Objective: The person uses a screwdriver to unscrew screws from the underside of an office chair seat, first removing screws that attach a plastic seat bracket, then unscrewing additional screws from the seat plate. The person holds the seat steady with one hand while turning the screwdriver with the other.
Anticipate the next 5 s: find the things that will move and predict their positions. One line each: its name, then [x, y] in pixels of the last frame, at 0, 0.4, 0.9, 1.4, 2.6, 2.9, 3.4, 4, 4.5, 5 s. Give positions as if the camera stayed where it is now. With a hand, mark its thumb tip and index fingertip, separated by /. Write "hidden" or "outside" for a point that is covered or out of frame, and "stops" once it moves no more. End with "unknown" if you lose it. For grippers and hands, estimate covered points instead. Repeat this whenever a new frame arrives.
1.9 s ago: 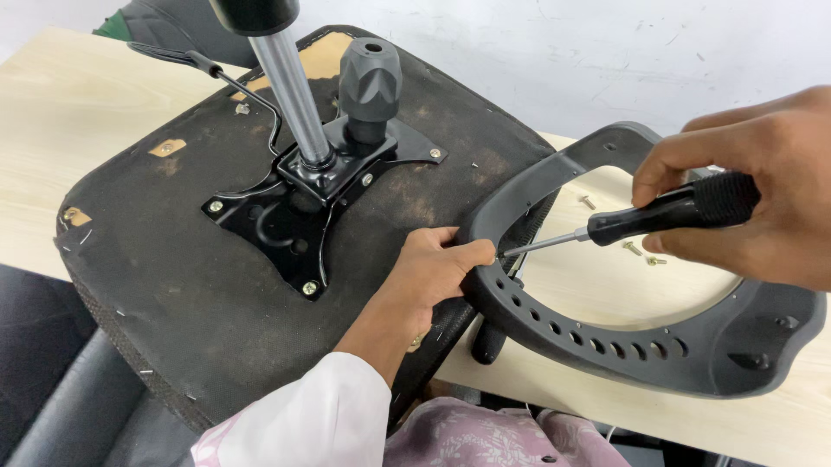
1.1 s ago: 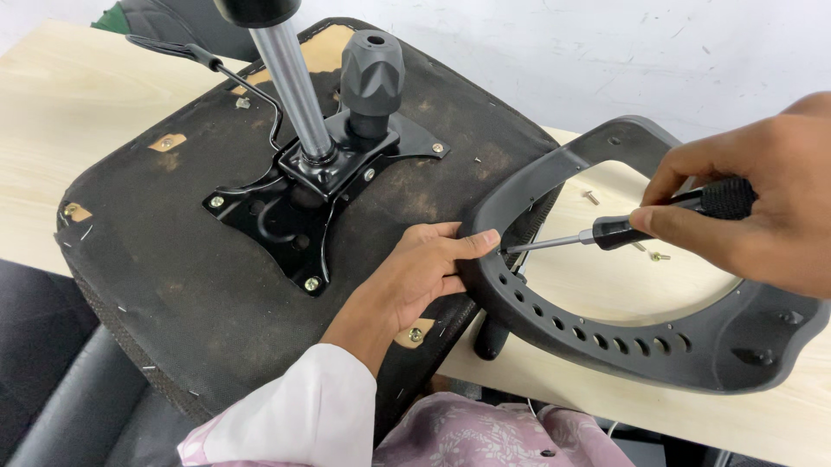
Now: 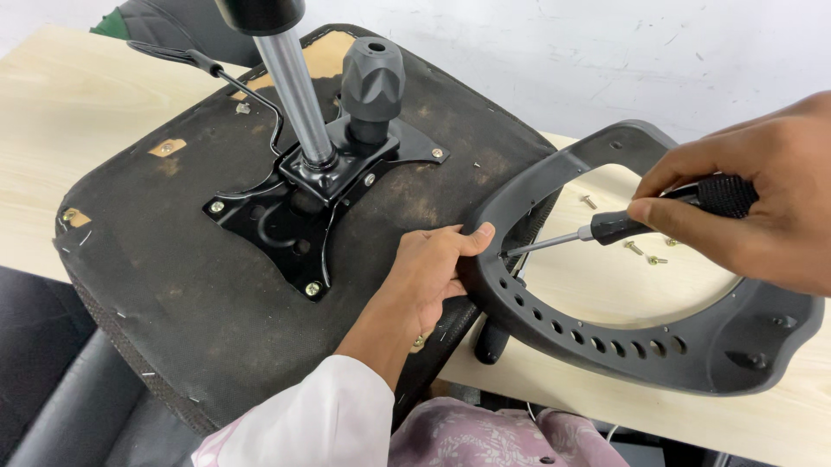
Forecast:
right hand: [651, 225]/[657, 209] [656, 233]/[657, 203] [641, 248]/[640, 220] [664, 261]/[658, 221] [650, 251]/[643, 230] [652, 248]/[643, 217] [641, 239]/[634, 215] [656, 244]/[648, 221] [668, 253]/[656, 230] [661, 264]/[649, 228]

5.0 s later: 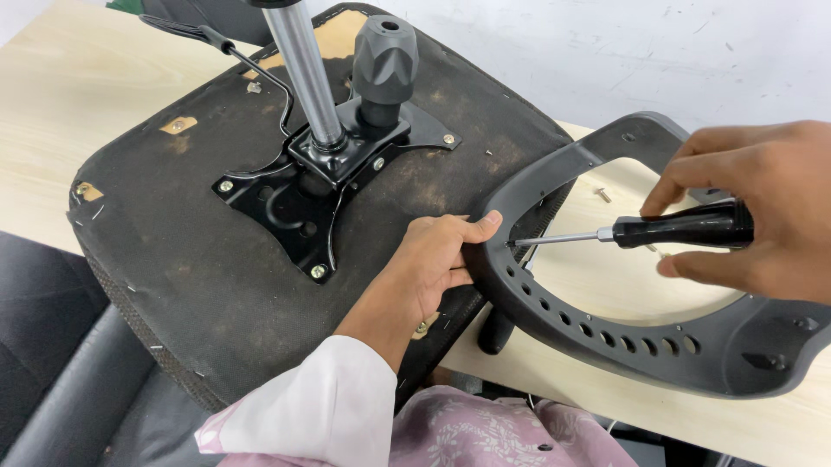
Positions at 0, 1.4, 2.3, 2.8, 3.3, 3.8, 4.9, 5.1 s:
black-handled screwdriver: [640, 231] [637, 215] [640, 218] [641, 212] [641, 201] [640, 204] [642, 210] [637, 205]
right hand: [673, 261]/[662, 224] [645, 228]/[641, 200] [680, 240]/[672, 218] [649, 231]/[640, 196] [657, 216]/[633, 184] [653, 225]/[639, 185] [657, 229]/[638, 190] [668, 228]/[662, 196]

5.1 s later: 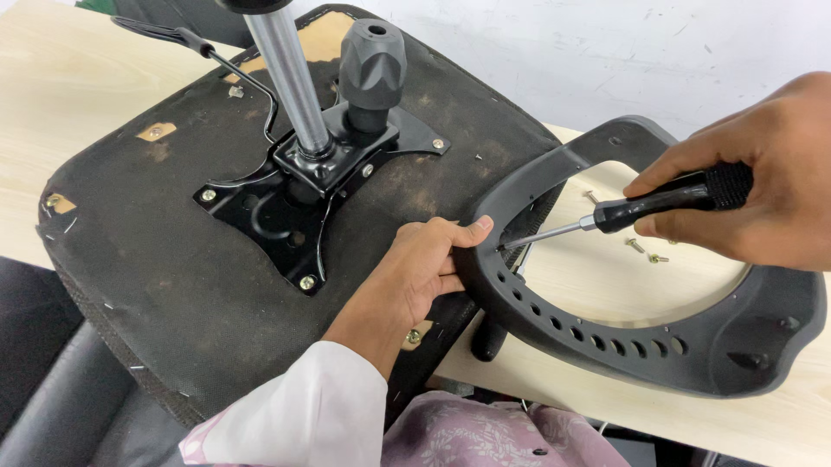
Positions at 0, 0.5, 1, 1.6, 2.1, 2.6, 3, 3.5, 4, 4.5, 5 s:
black-handled screwdriver: [628, 210] [625, 213] [634, 228] [516, 123] [490, 129] [482, 125] [590, 136] [577, 193] [569, 194] [576, 211] [567, 204]
black plastic loop armrest: [625, 359] [623, 359] [623, 361] [611, 365] [613, 364] [614, 363] [626, 365] [628, 369] [612, 371] [604, 366] [604, 369]
small dark screw: [478, 157] [478, 157] [478, 157] [478, 157] hidden hidden hidden hidden hidden [539, 220] [526, 210]
left hand: [484, 223]/[482, 240] [482, 223]/[483, 240] [481, 221]/[483, 238] [488, 225]/[492, 239] [490, 229]/[491, 241] [492, 228]/[491, 239] [494, 233]/[478, 218] [494, 236]/[499, 241] [521, 180]/[491, 206] [514, 184]/[502, 203] [506, 185]/[498, 203]
right hand: [659, 233]/[653, 202] [636, 239]/[630, 203] [674, 248]/[679, 237] [510, 156]/[540, 157] [487, 164]/[516, 166] [488, 150]/[504, 141] [557, 170]/[565, 180] [542, 199]/[541, 211] [530, 206]/[526, 218] [542, 219]/[532, 224] [532, 214]/[520, 215]

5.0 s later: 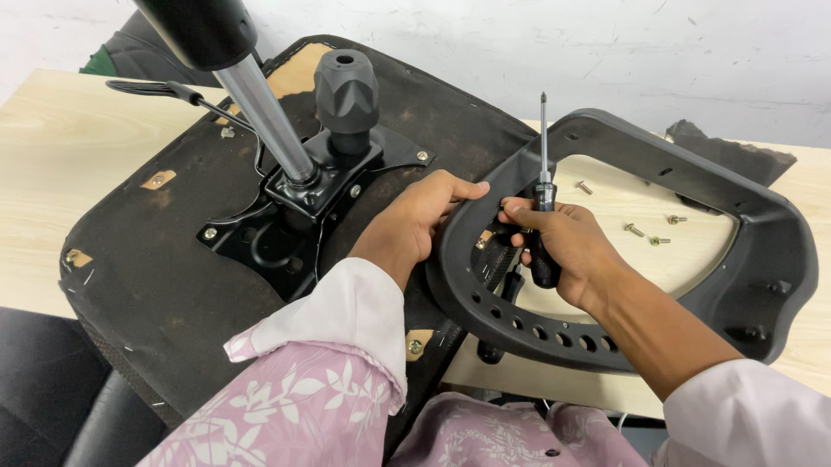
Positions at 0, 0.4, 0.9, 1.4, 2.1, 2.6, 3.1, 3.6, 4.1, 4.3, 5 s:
black-handled screwdriver: [545, 195] [542, 191] [537, 191] [537, 191] [542, 193] [548, 195] [611, 197] [613, 189] [605, 187] stops
left hand: [482, 184]/[481, 202] [483, 184]/[483, 203] [483, 185]/[482, 201] [483, 185]/[483, 205] [483, 205]/[479, 214] [482, 211]/[486, 214] stops
right hand: [513, 209]/[502, 212] [508, 207]/[502, 212] [504, 209]/[501, 218] [504, 206]/[503, 214] [507, 211]/[505, 214] [519, 207]/[513, 218] [640, 233]/[653, 203] [640, 212]/[639, 189] [641, 211]/[643, 190] [643, 210]/[644, 190] [637, 202]/[643, 184]

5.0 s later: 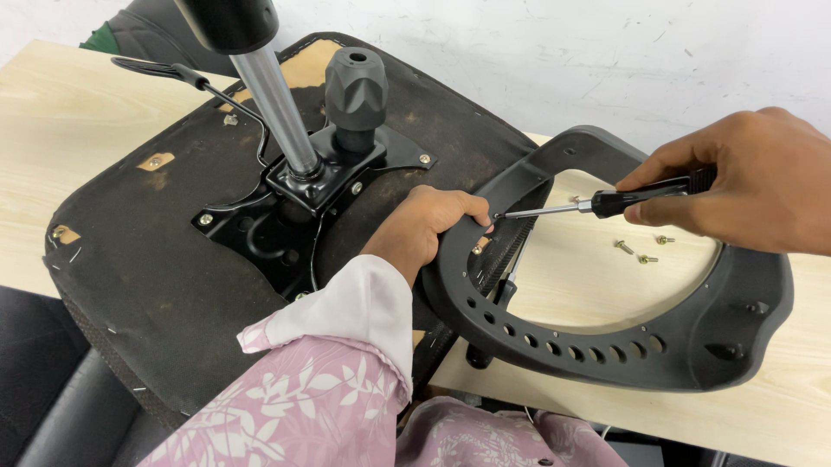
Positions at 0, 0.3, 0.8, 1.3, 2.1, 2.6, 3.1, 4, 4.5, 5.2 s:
black-handled screwdriver: [609, 202] [608, 200] [598, 186] [589, 172] [591, 171] [594, 162] [591, 160] [591, 163] [590, 171] [587, 162]
right hand: [641, 224]/[647, 207] [638, 222]/[645, 203] [639, 204]/[643, 182] [630, 184]/[616, 159] [634, 172]/[636, 150] [642, 163]/[640, 143] [632, 163]/[632, 139] [635, 174]/[623, 142] [598, 202]/[597, 133] [627, 176]/[623, 141]

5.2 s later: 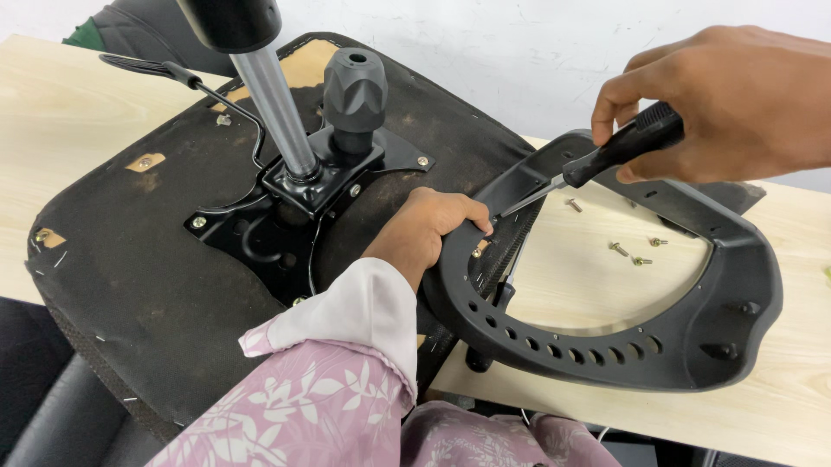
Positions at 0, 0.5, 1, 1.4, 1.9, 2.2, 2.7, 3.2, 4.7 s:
right hand: [628, 181]/[624, 145] [607, 194]/[614, 139] [616, 147]/[634, 139] [621, 165]/[624, 136] [628, 178]/[624, 143] [615, 162]/[620, 135] [634, 169]/[622, 138] [620, 170]/[628, 151] [626, 167]/[611, 138]

